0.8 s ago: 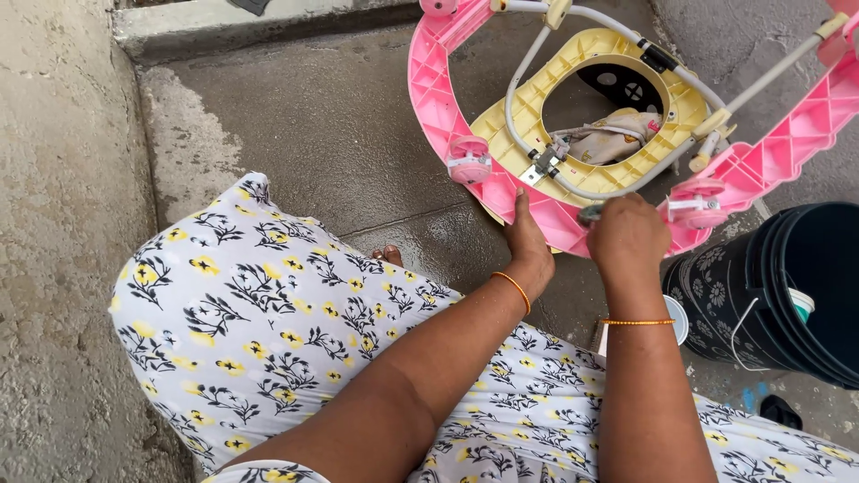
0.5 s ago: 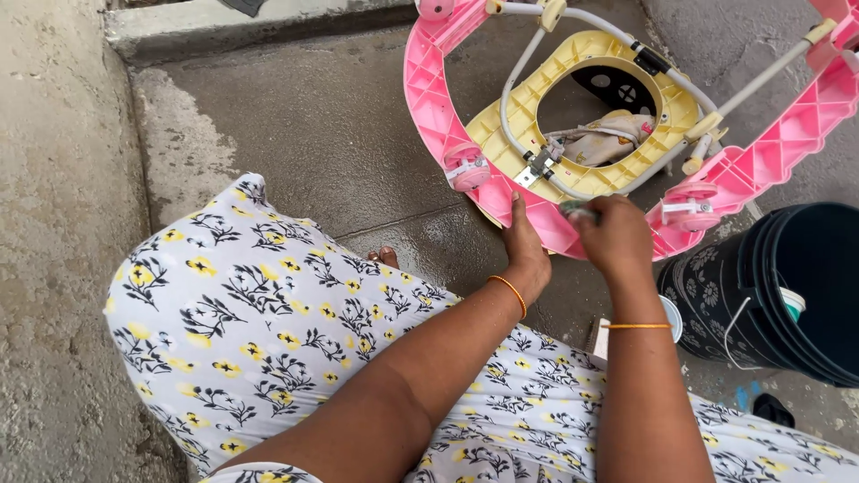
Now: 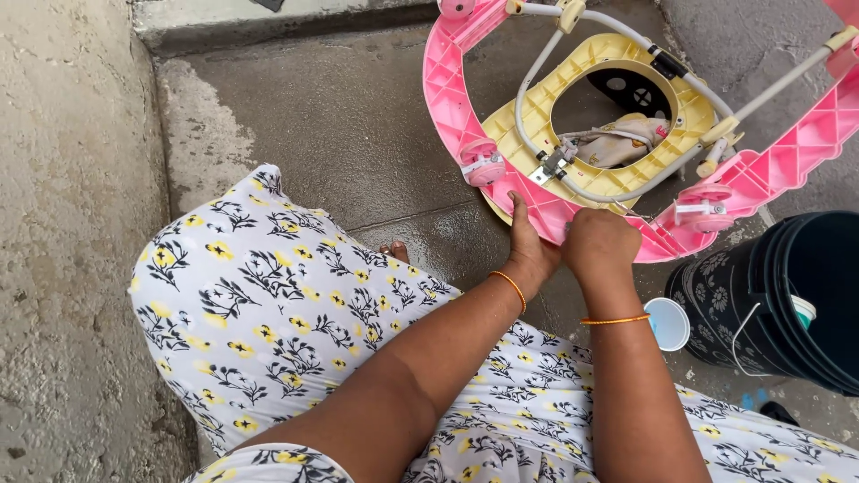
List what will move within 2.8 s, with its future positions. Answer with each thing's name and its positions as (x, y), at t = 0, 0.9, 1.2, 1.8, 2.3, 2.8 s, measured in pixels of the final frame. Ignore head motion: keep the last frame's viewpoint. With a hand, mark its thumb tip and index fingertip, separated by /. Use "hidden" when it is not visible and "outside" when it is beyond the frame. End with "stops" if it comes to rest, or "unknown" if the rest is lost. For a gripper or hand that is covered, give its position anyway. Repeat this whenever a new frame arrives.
small grey-green scrub pad: (568, 228) (544, 217) (546, 221) (550, 229) (567, 239) (529, 236)
left hand: (509, 191)/(561, 192) (502, 195)/(558, 204) (510, 199)/(553, 196) (504, 198)/(544, 195) (486, 187)/(524, 178) (477, 187)/(522, 183)
right hand: (574, 233)/(583, 229) (547, 219)/(552, 215) (565, 240)/(577, 235) (555, 246)/(561, 234) (571, 240)/(589, 234) (539, 246)/(539, 236)

